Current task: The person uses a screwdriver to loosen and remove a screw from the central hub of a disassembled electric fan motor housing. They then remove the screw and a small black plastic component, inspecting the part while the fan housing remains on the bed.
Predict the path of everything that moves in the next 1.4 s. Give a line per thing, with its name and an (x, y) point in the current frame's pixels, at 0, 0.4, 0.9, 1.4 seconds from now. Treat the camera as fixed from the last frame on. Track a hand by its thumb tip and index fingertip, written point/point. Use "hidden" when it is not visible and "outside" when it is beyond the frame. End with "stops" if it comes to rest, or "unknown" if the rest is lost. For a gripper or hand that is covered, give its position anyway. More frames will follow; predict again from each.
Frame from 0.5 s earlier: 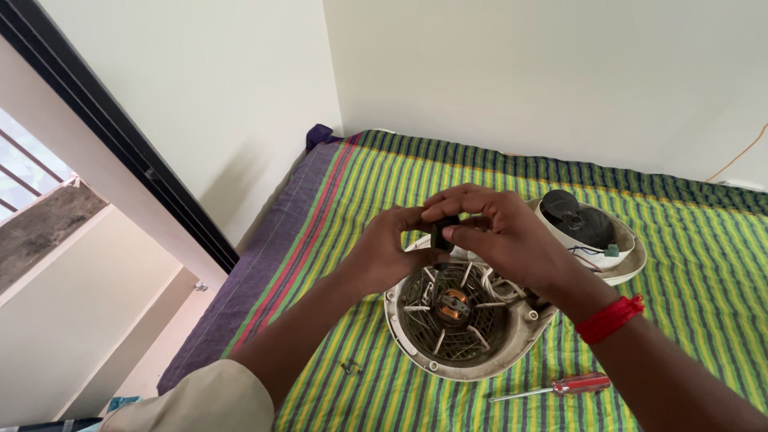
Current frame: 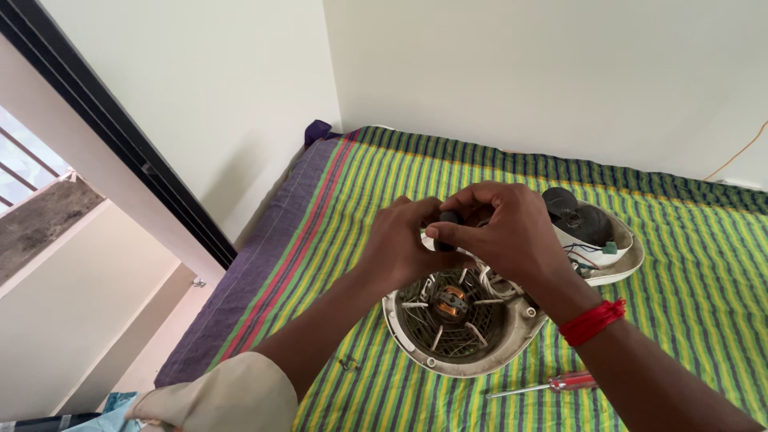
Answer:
left hand: (469, 265)/(446, 226) (446, 258)/(450, 221) (469, 264)/(450, 237) (454, 260)/(454, 215)
right hand: (435, 234)/(450, 216) (450, 225)/(439, 203) (431, 233)/(446, 213) (449, 231)/(434, 209)

